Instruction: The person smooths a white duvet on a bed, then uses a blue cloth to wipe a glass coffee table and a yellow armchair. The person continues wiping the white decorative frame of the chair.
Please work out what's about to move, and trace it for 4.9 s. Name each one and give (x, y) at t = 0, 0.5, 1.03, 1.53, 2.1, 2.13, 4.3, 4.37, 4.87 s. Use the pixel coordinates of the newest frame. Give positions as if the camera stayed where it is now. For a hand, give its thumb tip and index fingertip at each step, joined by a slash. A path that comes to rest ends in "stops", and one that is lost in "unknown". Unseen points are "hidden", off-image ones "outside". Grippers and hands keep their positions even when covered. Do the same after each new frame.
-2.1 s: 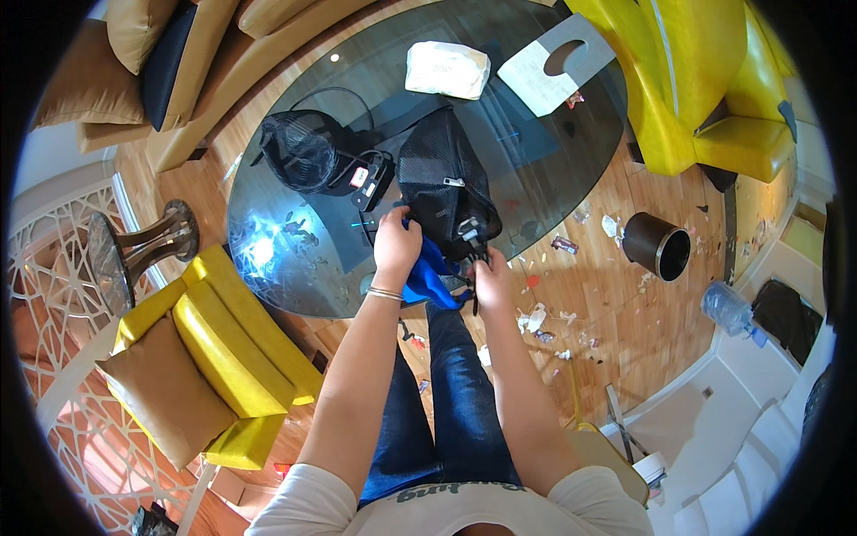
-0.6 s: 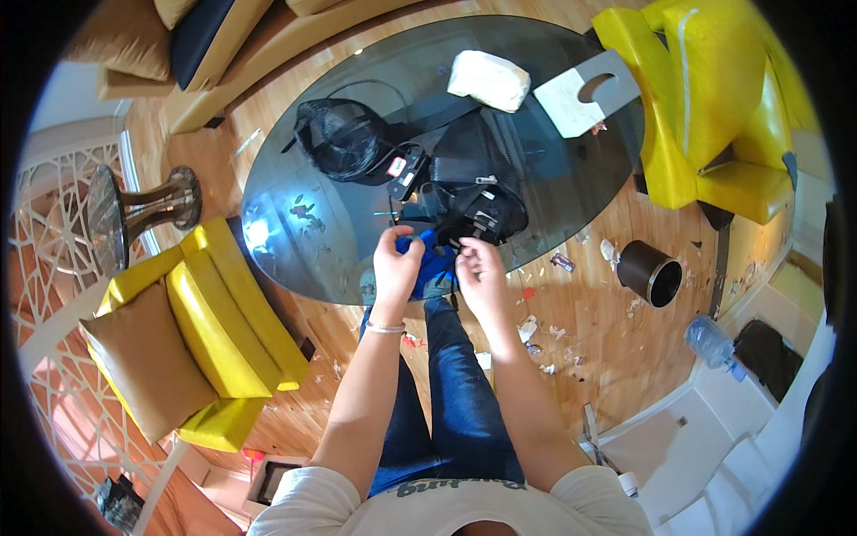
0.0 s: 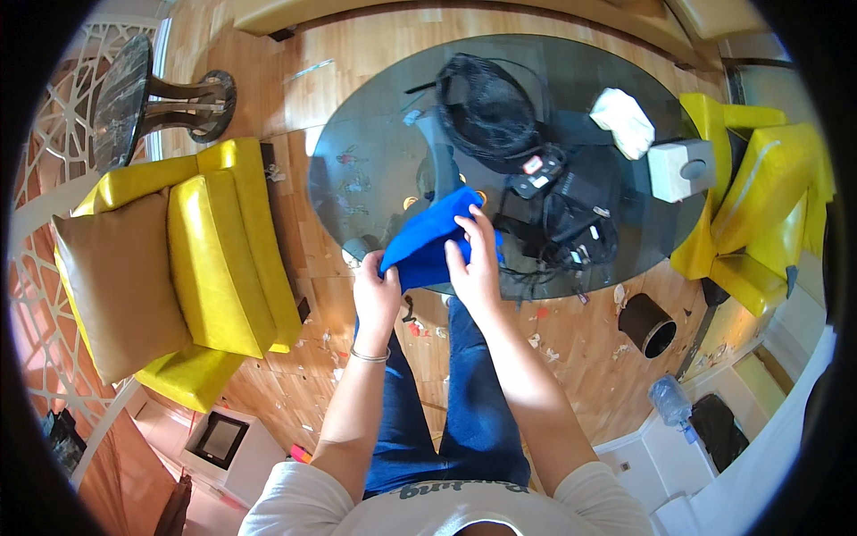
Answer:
blue cloth: (437, 244) (353, 175) (365, 102) (397, 238) (363, 212) (369, 217) (384, 242) (375, 233) (422, 263)
left hand: (389, 266)/(385, 252) (342, 212)/(320, 199) (336, 170)/(332, 158) (391, 286)/(395, 272) (359, 244)/(342, 230) (368, 251)/(350, 236) (350, 236)/(357, 229) (342, 228)/(350, 221) (396, 257)/(400, 256)
right hand: (450, 243)/(458, 219) (345, 224)/(339, 206) (342, 138)/(350, 126) (390, 277)/(385, 269) (372, 258)/(358, 238) (382, 263)/(368, 245) (386, 263)/(375, 248) (376, 256)/(366, 242) (424, 288)/(416, 276)

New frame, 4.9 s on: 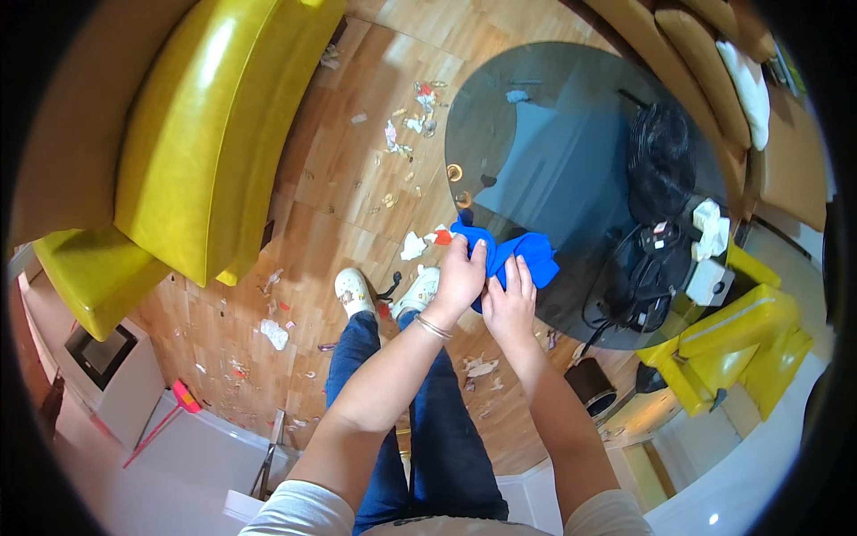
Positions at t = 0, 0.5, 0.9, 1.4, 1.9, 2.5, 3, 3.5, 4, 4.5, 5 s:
blue cloth: (506, 257) (492, 110) (479, 106) (541, 84) (492, 109) (529, 281) (471, 183) (518, 298) (225, 299) (86, 340) (84, 291)
left hand: (479, 235)/(478, 234) (463, 74)/(466, 92) (464, 168)/(459, 177) (519, 99)/(505, 62) (476, 195)/(459, 186) (532, 319)/(534, 311) (462, 214)/(472, 206) (516, 316)/(512, 307) (251, 304)/(250, 278) (111, 360)/(106, 354) (97, 300)/(85, 283)
right hand: (488, 286)/(491, 268) (474, 134)/(484, 101) (452, 131)/(457, 120) (533, 62)/(549, 47) (451, 142)/(454, 129) (518, 305)/(502, 287) (466, 222)/(451, 191) (521, 321)/(520, 301) (239, 342)/(228, 336) (81, 358)/(74, 348) (99, 313)/(87, 293)

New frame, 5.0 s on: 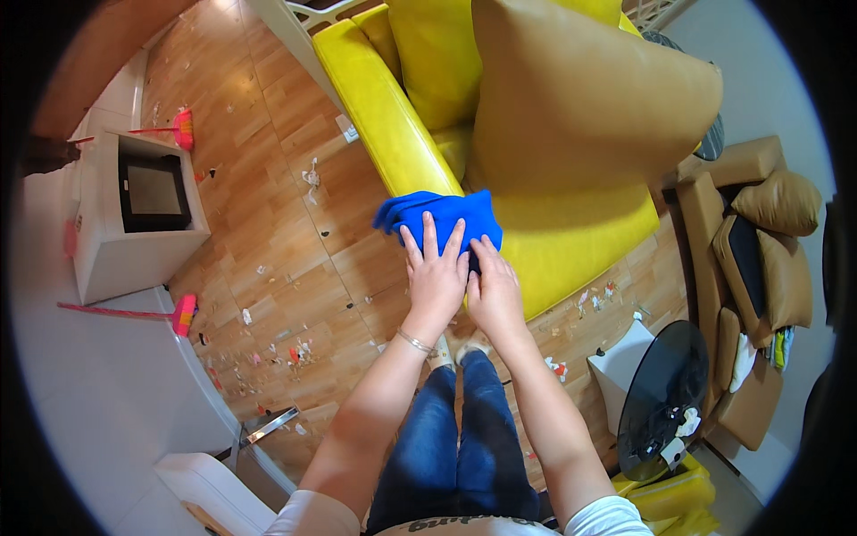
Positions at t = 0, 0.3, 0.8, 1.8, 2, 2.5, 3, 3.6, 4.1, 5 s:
blue cloth: (442, 221) (400, 160) (412, 197) (358, 43) (354, 51) (413, 154) (445, 221) (452, 246) (461, 254) (447, 221)
left hand: (462, 254)/(460, 223) (441, 168)/(437, 145) (464, 228)/(464, 210) (373, 52)/(376, 30) (375, 78)/(383, 59) (443, 214)/(453, 187) (436, 259)/(442, 230) (477, 276)/(484, 251) (483, 261)/(481, 251) (451, 225)/(455, 193)
right hand: (472, 273)/(474, 242) (449, 251)/(466, 215) (456, 226)/(475, 204) (371, 129)/(396, 105) (371, 122)/(397, 98) (427, 225)/(442, 201) (435, 257)/(463, 232) (489, 264)/(483, 261) (485, 280)/(497, 268) (469, 258)/(484, 247)

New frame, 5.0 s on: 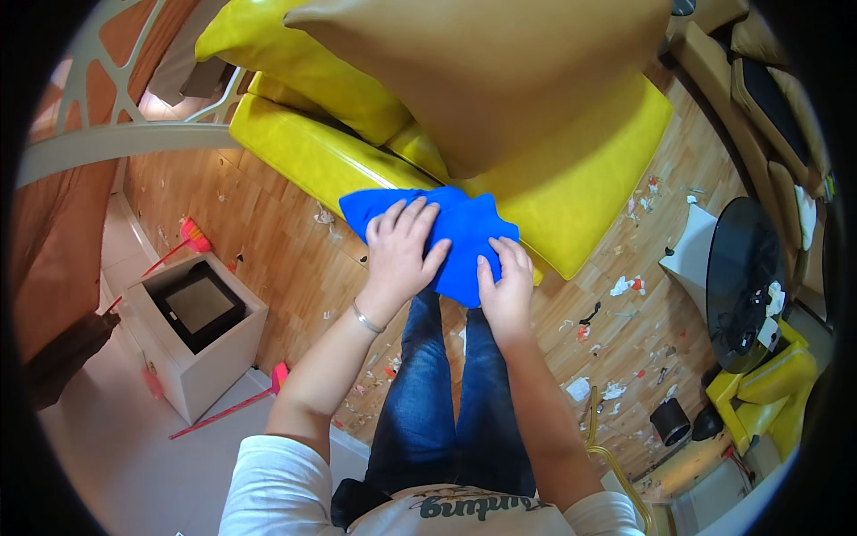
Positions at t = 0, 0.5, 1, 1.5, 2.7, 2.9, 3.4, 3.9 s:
blue cloth: (442, 236) (408, 214) (297, 138) (279, 125) (332, 166) (298, 143) (308, 154) (466, 230)
left hand: (447, 240)/(435, 206) (379, 208)/(374, 212) (334, 167)/(313, 140) (297, 115)/(280, 101) (340, 155)/(322, 175) (292, 129)/(284, 152) (316, 139)/(292, 130) (506, 281)/(500, 252)
right hand: (482, 258)/(493, 239) (418, 246)/(438, 209) (343, 172)/(359, 137) (336, 181)/(341, 146) (360, 194)/(362, 154) (361, 211)/(364, 165) (372, 202)/(388, 151) (491, 283)/(498, 248)

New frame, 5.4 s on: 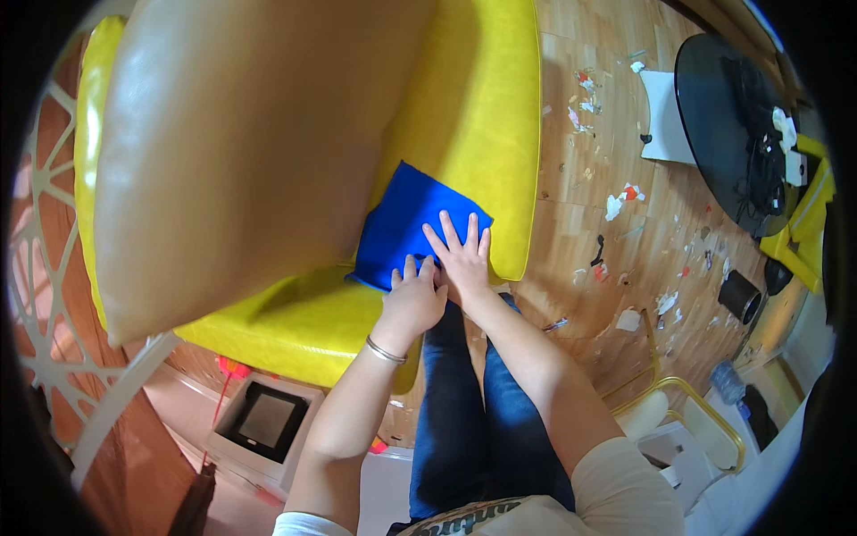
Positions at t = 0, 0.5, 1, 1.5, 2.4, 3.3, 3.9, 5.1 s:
blue cloth: (418, 228) (459, 139) (476, 220) (488, 88) (504, 66) (431, 206) (473, 278) (259, 326)
left hand: (443, 286)/(427, 256) (462, 193)/(442, 153) (457, 264)/(466, 225) (503, 148)/(477, 92) (533, 111)/(528, 70) (460, 253)/(421, 243) (495, 318)/(477, 302) (257, 318)/(239, 321)
right hand: (430, 258)/(428, 223) (458, 141)/(482, 107) (458, 235)/(505, 224) (486, 98)/(518, 73) (529, 75)/(539, 57) (444, 232)/(428, 200) (488, 275)/(473, 258) (277, 335)/(246, 309)

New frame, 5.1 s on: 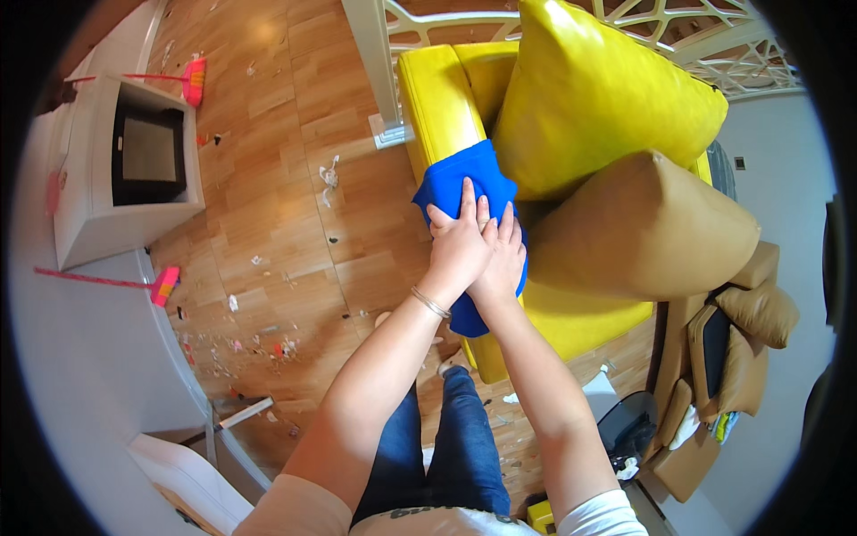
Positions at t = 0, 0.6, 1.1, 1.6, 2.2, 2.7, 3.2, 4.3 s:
blue cloth: (469, 214) (449, 139) (447, 89) (450, 74) outside outside outside outside
left hand: (491, 220)/(460, 180) (464, 133)/(441, 104) (441, 81)/(429, 60) (460, 57)/(460, 51) (338, 26)/outside outside (311, 11)/outside outside
right hand: (463, 238)/(487, 199) (435, 154)/(461, 121) (415, 99)/(439, 73) (442, 66)/(470, 55) outside outside outside outside

